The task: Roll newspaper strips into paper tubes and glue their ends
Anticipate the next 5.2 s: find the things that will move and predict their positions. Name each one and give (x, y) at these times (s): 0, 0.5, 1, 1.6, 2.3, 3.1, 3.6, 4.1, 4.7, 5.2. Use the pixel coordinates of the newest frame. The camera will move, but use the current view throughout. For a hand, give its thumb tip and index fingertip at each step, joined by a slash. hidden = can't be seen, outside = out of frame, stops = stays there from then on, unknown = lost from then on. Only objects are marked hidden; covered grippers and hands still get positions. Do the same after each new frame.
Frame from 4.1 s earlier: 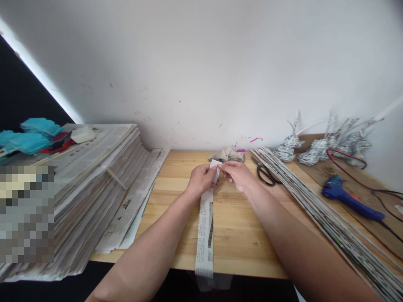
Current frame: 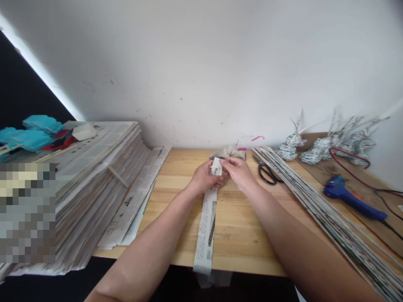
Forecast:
long newspaper strip: (208, 216) (207, 215) (208, 214) (217, 211) (212, 204) (210, 205) (206, 201) (199, 209) (216, 197) (210, 207)
left hand: (227, 178)/(222, 165) (222, 170)/(221, 166) (220, 165)/(219, 170) (219, 163)/(227, 172) (210, 155)/(214, 155) (201, 151)/(203, 153) (198, 151)/(204, 147) (198, 150)/(204, 147) (194, 150)/(199, 145) (205, 154)/(209, 152)
right hand: (219, 159)/(225, 167) (220, 157)/(224, 166) (221, 159)/(223, 163) (219, 161)/(221, 163) (221, 156)/(215, 171) (206, 198)/(198, 186) (208, 205)/(207, 201) (208, 245)/(200, 246) (209, 206)/(213, 209) (219, 225)/(224, 233)

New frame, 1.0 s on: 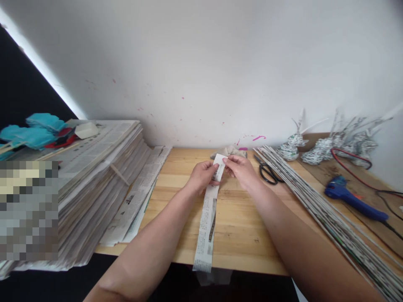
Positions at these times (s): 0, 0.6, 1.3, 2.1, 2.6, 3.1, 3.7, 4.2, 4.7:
long newspaper strip: (208, 213) (218, 210) (213, 203) (211, 204) (207, 200) (200, 208) (217, 196) (211, 206) (210, 214)
left hand: (221, 165)/(220, 169) (220, 162)/(228, 171) (212, 154)/(216, 154) (202, 151)/(204, 152) (200, 150)/(205, 146) (199, 149)/(205, 146) (195, 149)/(200, 144) (206, 153)/(210, 151) (222, 165)/(223, 166)
right hand: (222, 158)/(224, 162) (220, 161)/(223, 163) (222, 155)/(216, 171) (207, 197)/(199, 185) (210, 204)/(208, 200) (209, 243)/(201, 244) (210, 204)/(214, 208) (220, 224)/(225, 232) (223, 159)/(225, 164)

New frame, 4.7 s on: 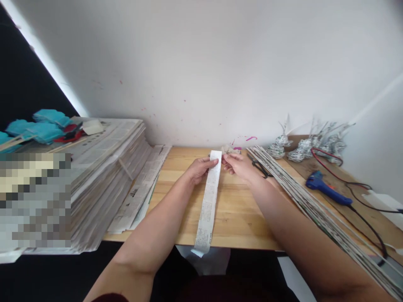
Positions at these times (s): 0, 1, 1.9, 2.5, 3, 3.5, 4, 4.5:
right hand: (221, 155)/(222, 159) (223, 155)/(221, 151) (227, 155)/(229, 164) (220, 160)/(217, 165) (218, 161)/(215, 163) (217, 162)/(216, 164) (218, 162)/(216, 163) (220, 162)/(217, 163)

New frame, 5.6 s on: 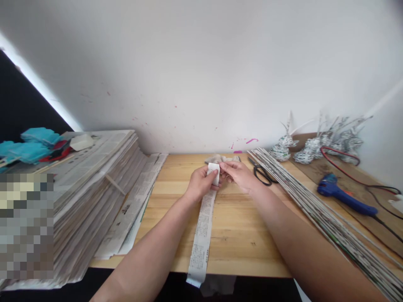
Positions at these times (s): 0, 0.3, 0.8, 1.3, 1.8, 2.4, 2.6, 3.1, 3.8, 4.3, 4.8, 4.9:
left hand: (220, 170)/(221, 173) (220, 170)/(221, 173) (221, 173)/(221, 174) (220, 172)/(220, 174) (219, 174)/(220, 177) (220, 178)/(222, 179) (223, 180)/(223, 179) (223, 173)/(222, 177) (224, 177)/(223, 181) (218, 167)/(219, 173) (225, 176)/(223, 179) (224, 176)/(223, 179)

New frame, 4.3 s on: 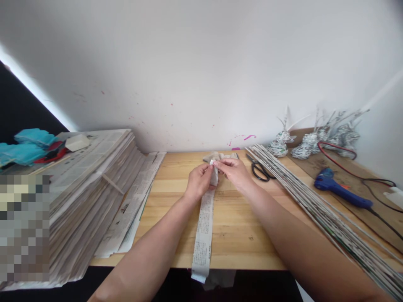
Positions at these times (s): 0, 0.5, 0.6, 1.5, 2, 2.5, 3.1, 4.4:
left hand: (215, 164)/(217, 170) (223, 172)/(221, 176) (222, 173)/(220, 176) (222, 171)/(221, 174) (220, 173)/(219, 177) stops
right hand: (213, 162)/(215, 166) (214, 161)/(218, 166) (214, 161)/(219, 167) (216, 158)/(217, 170) (214, 160)/(218, 170) (221, 163)/(223, 167) (221, 160)/(219, 161) (213, 162)/(216, 168)

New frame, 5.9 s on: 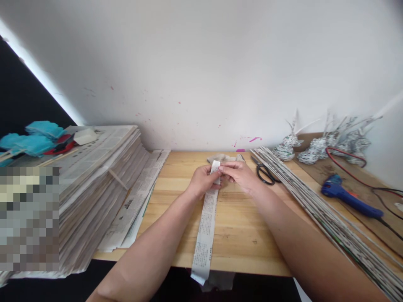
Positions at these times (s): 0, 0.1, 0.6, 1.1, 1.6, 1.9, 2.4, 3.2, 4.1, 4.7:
left hand: (226, 170)/(225, 173) (226, 170)/(224, 173) (226, 175)/(224, 177) (228, 174)/(227, 178) (228, 174)/(228, 181) (231, 175)/(229, 182) (231, 174)/(231, 180) (234, 177)/(233, 183) (232, 183)/(230, 180) (236, 180)/(234, 182)
right hand: (219, 168)/(218, 170) (218, 167)/(219, 171) (217, 166)/(220, 168) (217, 167)/(218, 169) (216, 167)/(223, 171) (218, 166)/(222, 170) (224, 161)/(217, 159) (218, 168)/(220, 172) (217, 166)/(224, 171) (222, 164)/(220, 168)

